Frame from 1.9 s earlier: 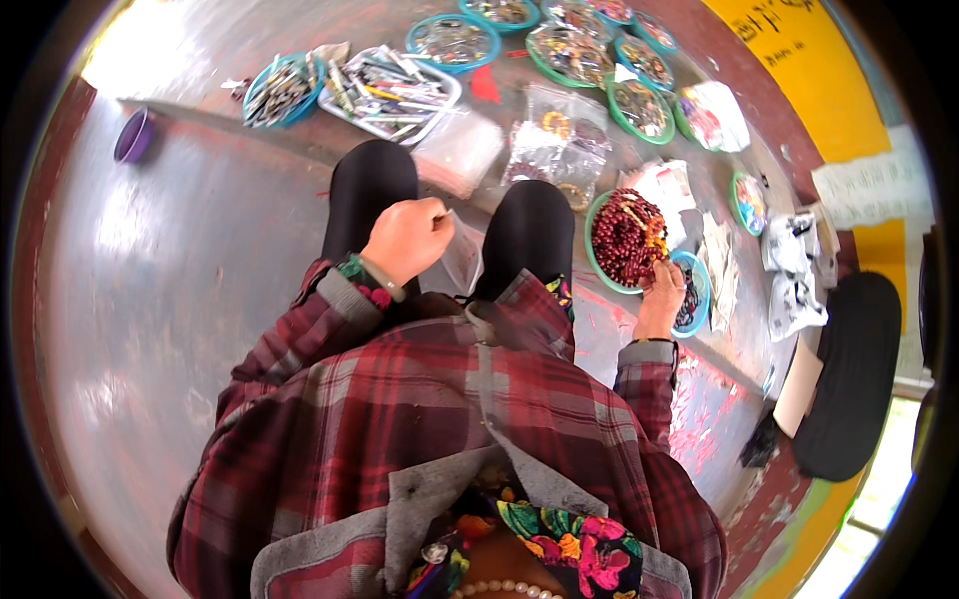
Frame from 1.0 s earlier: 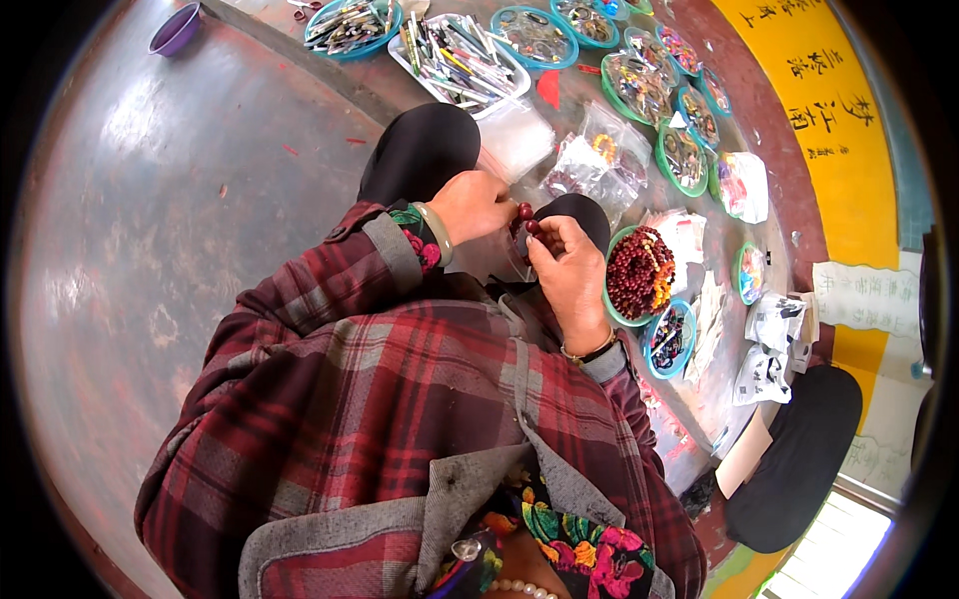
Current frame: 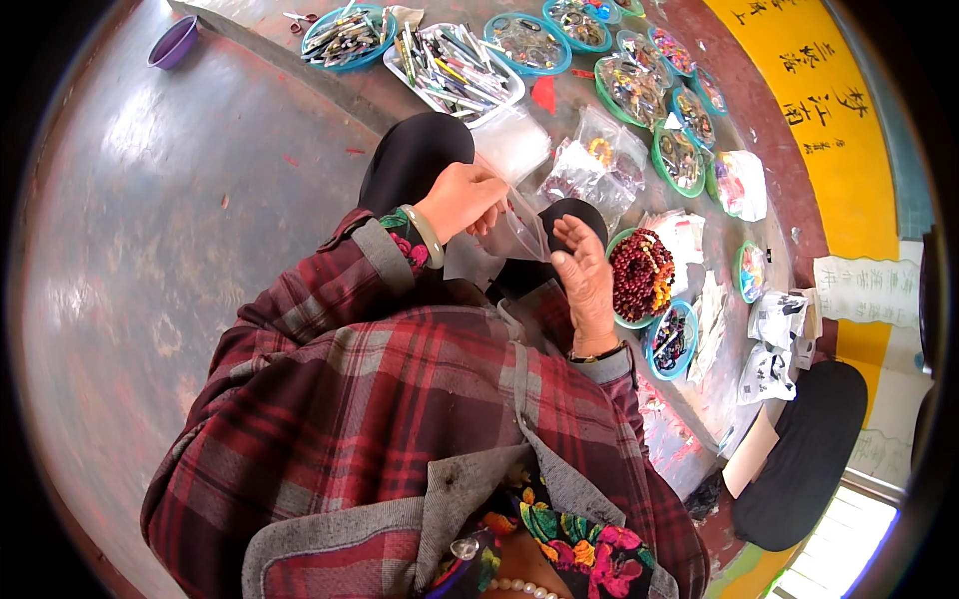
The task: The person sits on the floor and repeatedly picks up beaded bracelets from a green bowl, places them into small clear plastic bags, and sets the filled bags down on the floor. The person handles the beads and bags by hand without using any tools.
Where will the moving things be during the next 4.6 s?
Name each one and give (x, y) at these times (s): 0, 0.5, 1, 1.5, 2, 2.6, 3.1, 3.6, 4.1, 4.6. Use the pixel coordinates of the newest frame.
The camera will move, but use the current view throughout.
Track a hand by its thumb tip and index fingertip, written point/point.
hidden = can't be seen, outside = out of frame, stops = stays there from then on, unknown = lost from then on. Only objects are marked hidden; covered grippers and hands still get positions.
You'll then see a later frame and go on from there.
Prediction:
dark red bead bracelet: (498, 240) (522, 249) (533, 255) (519, 260) (528, 244) (532, 265) (631, 205) (601, 218) stops
clear zip bag with red print: (511, 229) (527, 234) (542, 239) (543, 206) (538, 226) (538, 212) (640, 185) (610, 202) stops
left hand: (505, 187)/(500, 210) (514, 176)/(520, 172) (538, 219)/(544, 217) (502, 125)/(541, 143) (518, 205)/(534, 212) (501, 144)/(524, 141) (495, 157)/(512, 160) (509, 177)/(520, 185) stops
right hand: (552, 253)/(567, 217) (582, 242)/(568, 228) (595, 241)/(586, 228) (554, 258)/(550, 235) (566, 239)/(559, 230) (566, 250)/(556, 237) (655, 209)/(650, 204) (619, 218)/(615, 215) (613, 217)/(616, 222) (578, 294)/(569, 297)

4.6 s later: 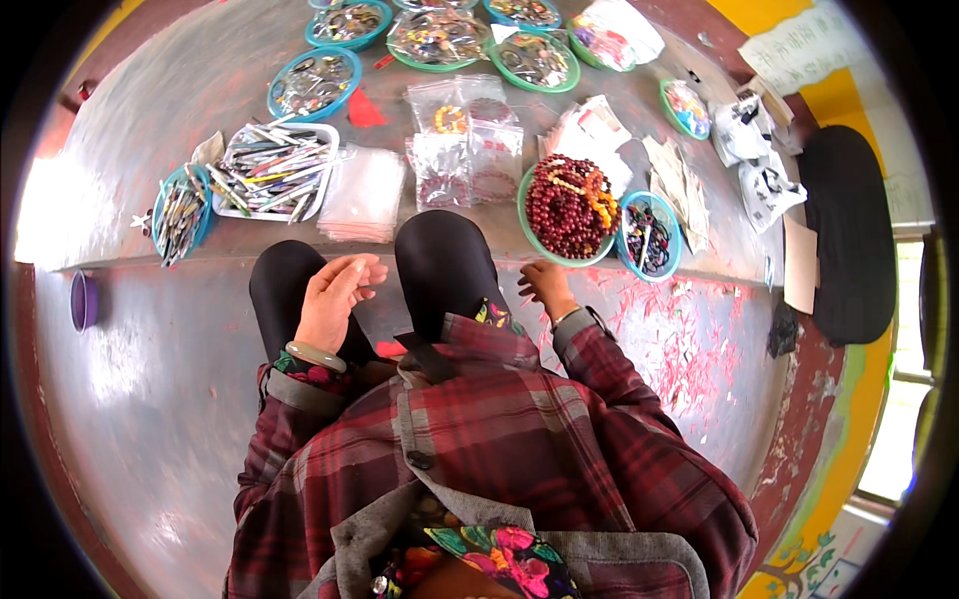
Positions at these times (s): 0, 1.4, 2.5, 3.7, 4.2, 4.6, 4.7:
clear zip bag: hidden hidden (575, 147) (583, 128) (366, 251) (368, 275) (370, 276)
small blue basket of dark beads: (649, 235) (669, 229) stops
left hand: (355, 263)/(373, 258) (372, 260)/(383, 260) (385, 254)/(396, 258) (393, 251)/(406, 255) (353, 265)/(363, 266) stops
right hand: (524, 267)/(520, 272) (664, 258)/(659, 252) (586, 159)/(595, 158) (604, 125)/(597, 131) (363, 272)/(375, 264) stops

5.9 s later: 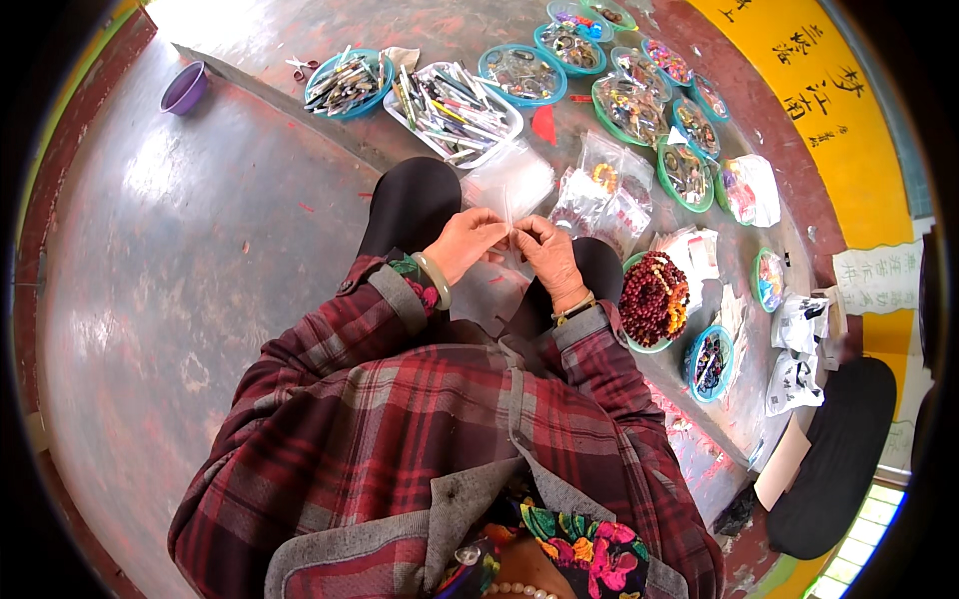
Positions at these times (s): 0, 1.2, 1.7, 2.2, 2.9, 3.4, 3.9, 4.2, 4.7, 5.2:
clear zip bag: (502, 252) (496, 267) (498, 262) (496, 255) (504, 257) (508, 257) (513, 267) (512, 268) (509, 268) (497, 283)
orange bead bracelet: (679, 295) (679, 295) (679, 295) (679, 295) (679, 295) (680, 295) (680, 295) (693, 295) (656, 268) (525, 251)
left hand: (506, 226)/(506, 232) (492, 222)/(486, 221) (484, 240)/(494, 225) (477, 224)/(487, 220) (490, 237)/(489, 234) (498, 238)/(492, 236) (499, 242)/(494, 244) (501, 243)/(496, 243) stops
right hand: (512, 232)/(511, 234) (520, 249)/(521, 235) (522, 245)/(513, 239) (526, 246)/(517, 235) (614, 246)/(613, 242) (671, 289)/(675, 294) (686, 292)/(686, 300) (702, 296)/(704, 297) (675, 270)/(673, 258) (551, 253)/(542, 236)

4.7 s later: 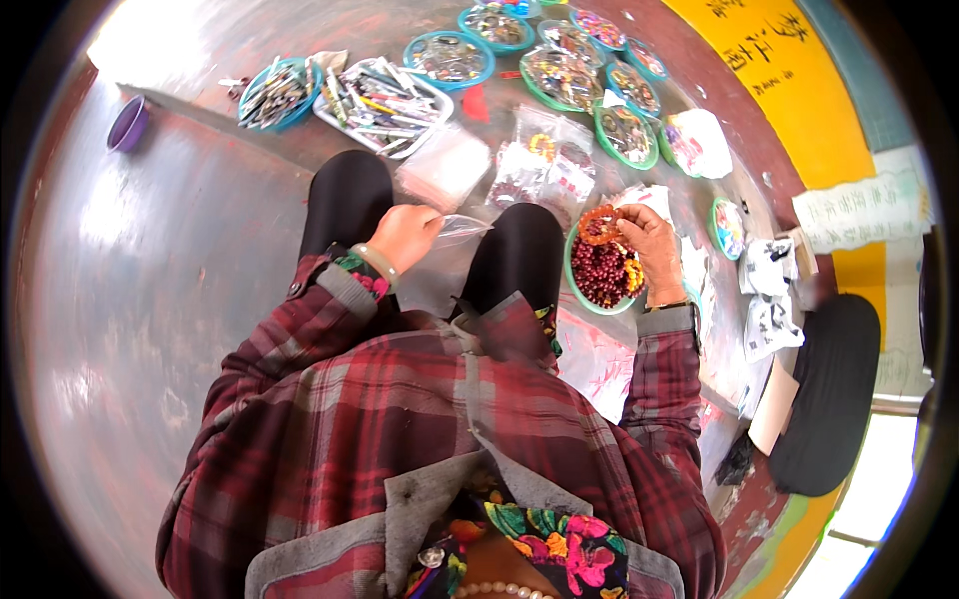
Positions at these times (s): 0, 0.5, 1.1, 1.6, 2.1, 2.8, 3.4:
clear zip bag: (450, 247) (440, 263) (437, 273) (437, 257) (475, 224) (457, 206) (474, 204)
orange bead bracelet: (601, 225) (442, 230) (434, 243) (421, 280) (430, 266) (447, 255) (450, 253)
left hand: (440, 220)/(436, 219) (438, 227)/(440, 224) (442, 232)/(447, 232) (435, 222)/(440, 232) (451, 176)/(469, 189) (430, 228)/(457, 232) (440, 249)/(450, 241)
right hand: (620, 223)/(616, 213) (483, 222)/(473, 207) (464, 240)/(462, 227) (478, 228)/(474, 216) (471, 274)/(467, 239) (479, 241)/(460, 234) (497, 230)/(483, 225)

